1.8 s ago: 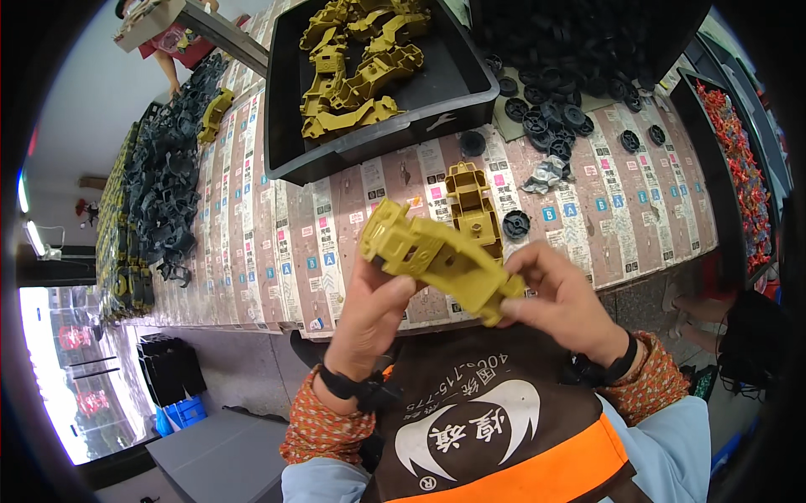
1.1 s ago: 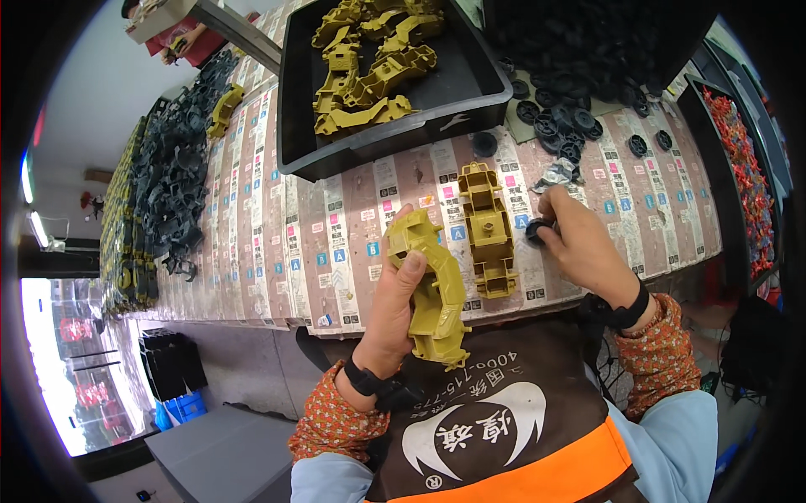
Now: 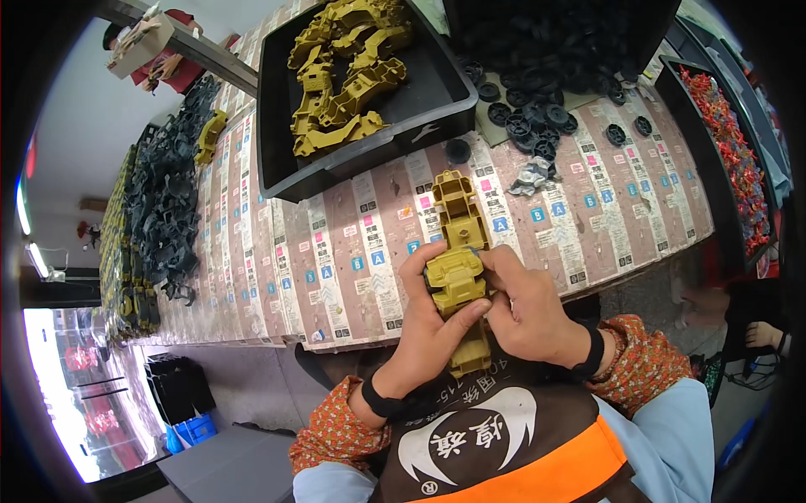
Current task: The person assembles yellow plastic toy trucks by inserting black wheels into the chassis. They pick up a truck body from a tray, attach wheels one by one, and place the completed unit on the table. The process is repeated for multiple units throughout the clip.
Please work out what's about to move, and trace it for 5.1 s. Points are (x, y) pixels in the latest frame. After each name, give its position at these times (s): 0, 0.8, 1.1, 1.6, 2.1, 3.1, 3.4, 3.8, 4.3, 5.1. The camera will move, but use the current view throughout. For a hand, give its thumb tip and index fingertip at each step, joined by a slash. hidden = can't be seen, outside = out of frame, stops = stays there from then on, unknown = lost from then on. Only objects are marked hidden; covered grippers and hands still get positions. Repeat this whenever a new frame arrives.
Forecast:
yellow toy truck body: (461, 306) (396, 270) (391, 257) (394, 261) (399, 270) (219, 124) stops
yellow toy truck body: (460, 216) (460, 216) (460, 216) (460, 216) (460, 216) (460, 216) (460, 216) (398, 245) (365, 297) (417, 297)
black toy wheel: (476, 257) (378, 208) (367, 199) (371, 208) (383, 225) (226, 102) hidden hidden hidden hidden
black toy wheel: (544, 150) (527, 170) (453, 267) (449, 270) hidden hidden hidden hidden hidden hidden
black toy wheel: (457, 151) (457, 151) (457, 151) (457, 151) (457, 151) (457, 151) (457, 151) (457, 151) (457, 172) (441, 245)
left hand: (485, 305)/(441, 244) (390, 248)/(377, 228) (389, 237)/(361, 216) (400, 244)/(341, 214) (417, 260)/(335, 220) (240, 144)/(234, 134) (493, 222)/(461, 155) (380, 216)/(385, 185) (352, 277)/(376, 235) (415, 278)/(404, 240)
right hand: (493, 296)/(483, 259) (533, 181)/(534, 168) (464, 279)/(455, 254) (466, 283)/(450, 258) (478, 325)/(449, 281) (574, 265)/(557, 248) (595, 192)/(583, 180) (517, 169)/(496, 152) (461, 184)/(452, 160) (451, 261)/(433, 227)

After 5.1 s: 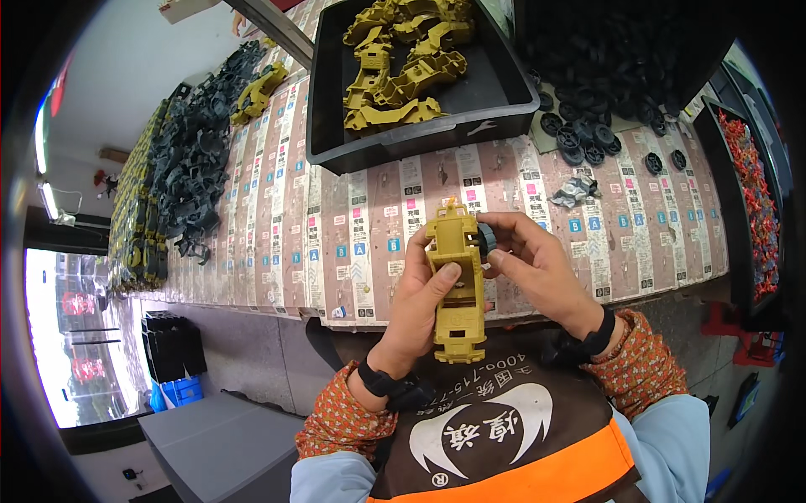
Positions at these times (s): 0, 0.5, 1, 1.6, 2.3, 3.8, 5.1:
yellow toy truck body: (457, 284) (483, 298) (448, 252) (416, 231) (414, 235) hidden hidden
yellow toy truck body: hidden hidden hidden hidden hidden (443, 276) (469, 249)
black toy wheel: (485, 238) (470, 219) (456, 202) (406, 181) (403, 185) hidden hidden
black toy wheel: hidden hidden (567, 137) (481, 247) (481, 255) hidden hidden
left hand: (457, 266)/(447, 229) (488, 285)/(476, 242) (442, 237)/(453, 223) (417, 213)/(418, 203) (424, 221)/(406, 206) (436, 277)/(425, 229) (449, 227)/(465, 203)
right hand: (492, 255)/(479, 220) (514, 292)/(502, 238) (576, 134)/(573, 122) (494, 260)/(486, 234) (493, 271)/(483, 242) (558, 236)/(542, 207) (541, 301)/(535, 279)

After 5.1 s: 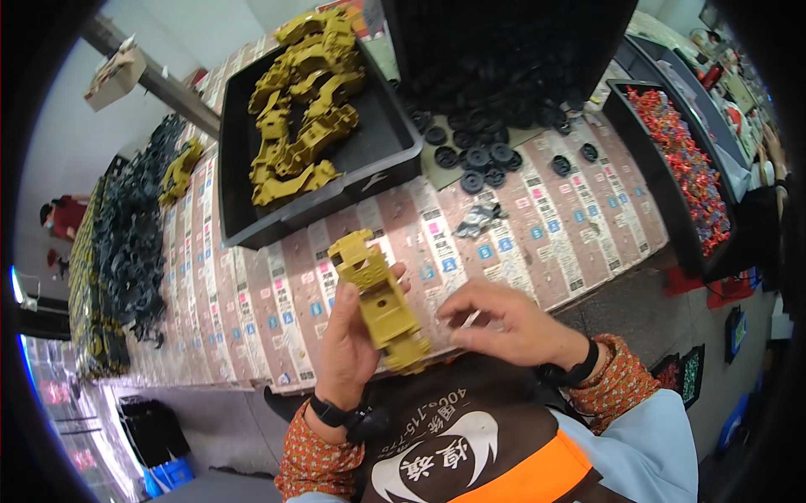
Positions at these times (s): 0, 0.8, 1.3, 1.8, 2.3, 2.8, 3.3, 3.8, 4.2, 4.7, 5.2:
yellow toy truck body: (379, 302) (370, 312) (365, 324) (383, 339) (393, 339) (411, 343) (418, 343) (422, 337) (383, 325) (346, 303) (345, 309)
black toy wheel: (560, 165) (537, 192) (520, 211) (419, 307) (416, 295) (429, 293) (411, 286) (393, 279) (378, 273) (317, 251) (315, 264)
black toy wheel: hidden hidden hidden hidden hidden hidden hidden hidden (474, 158) (402, 309) (394, 321)
left hand: (353, 287)/(369, 258) (363, 294)/(396, 288) (363, 308)/(380, 290) (384, 318)/(383, 285) (375, 314)/(360, 275) (416, 330)/(374, 277) (434, 342)/(383, 284) (437, 344)/(390, 281) (383, 313)/(363, 276) (319, 282)/(333, 270) (338, 297)/(307, 272)
right hand: (457, 337)/(448, 316) (545, 207)/(541, 187) (519, 223)/(514, 197) (433, 328)/(412, 282) (434, 314)/(418, 272) (439, 310)/(425, 274) (466, 342)/(431, 284) (458, 335)/(421, 285) (490, 164)/(477, 146) (420, 324)/(392, 292) (415, 344)/(388, 300)

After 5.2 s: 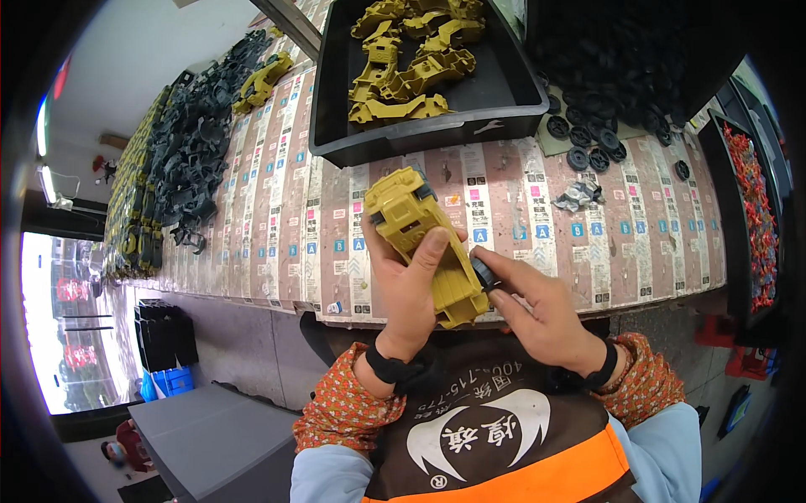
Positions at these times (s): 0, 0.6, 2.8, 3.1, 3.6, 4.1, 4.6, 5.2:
yellow toy truck body: (426, 248) (408, 259) (289, 83) stops
yellow toy truck body: hidden hidden (347, 110) (366, 265) (411, 305) (449, 303) (426, 289) (445, 283)
black toy wheel: (423, 189) (398, 208) hidden hidden hidden hidden hidden hidden
black toy wheel: hidden hidden hidden (581, 123) (492, 246) (474, 240) hidden hidden
left hand: (439, 229)/(406, 197) (414, 247)/(372, 213) (324, 96)/(351, 66) (343, 259)/(370, 196) (383, 279)/(420, 253) (445, 286)/(427, 254) (428, 277)/(388, 234) (448, 284)/(414, 231)
right hand: (496, 301)/(482, 248) (479, 325)/(446, 265) (602, 143)/(600, 113) (588, 142)/(580, 115) (501, 251)/(492, 233) (466, 250)/(460, 232) (444, 254)/(433, 232) (460, 254)/(444, 232)

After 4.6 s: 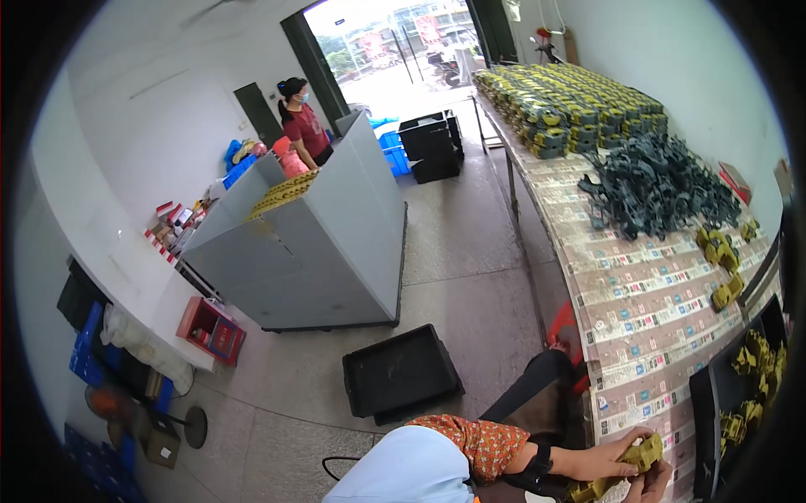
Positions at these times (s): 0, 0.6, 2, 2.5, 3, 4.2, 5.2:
yellow toy truck body: (617, 468) (620, 479) (628, 489) (624, 480) (635, 473) (637, 478) hidden
black toy wheel: hidden hidden (658, 478) (658, 467) (669, 456) (670, 474) hidden
left hand: (635, 471)/(656, 432) (630, 485)/(653, 446) (647, 480)/(652, 474) (650, 466)/(646, 472) (658, 461)/(659, 457) (655, 482)/(669, 455) (669, 456)/(667, 465)

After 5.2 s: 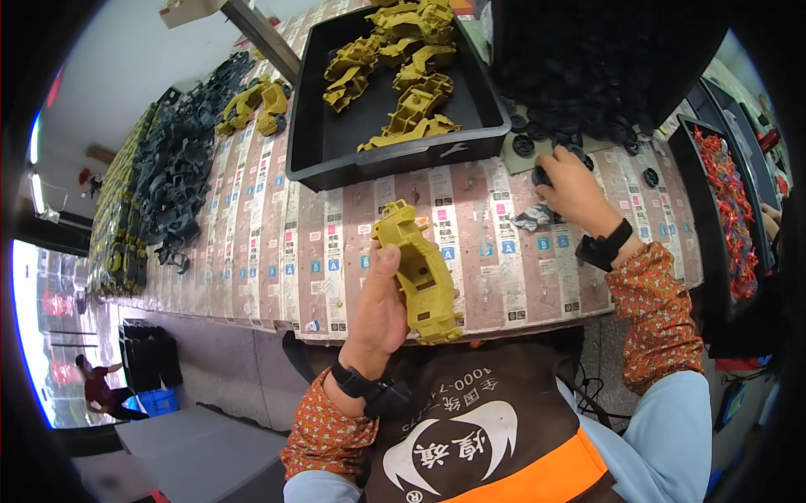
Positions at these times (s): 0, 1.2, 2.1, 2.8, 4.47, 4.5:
yellow toy truck body: (418, 273) (452, 305) (393, 276) (376, 271) hidden hidden
black toy wheel: (543, 176) hidden (385, 226) (363, 224) hidden hidden
black toy wheel: (523, 146) (523, 146) (533, 157) (436, 290) hidden hidden
left hand: (388, 248)/(416, 232) (475, 316)/(432, 256) (382, 249)/(386, 237) (385, 253)/(343, 232) (363, 86)/(360, 42) (364, 92)/(366, 46)
right hand: (544, 185)/(543, 165) (487, 316)/(468, 251) (540, 161)/(535, 145) (460, 314)/(437, 271) (579, 271)/(567, 254) (580, 272)/(568, 256)

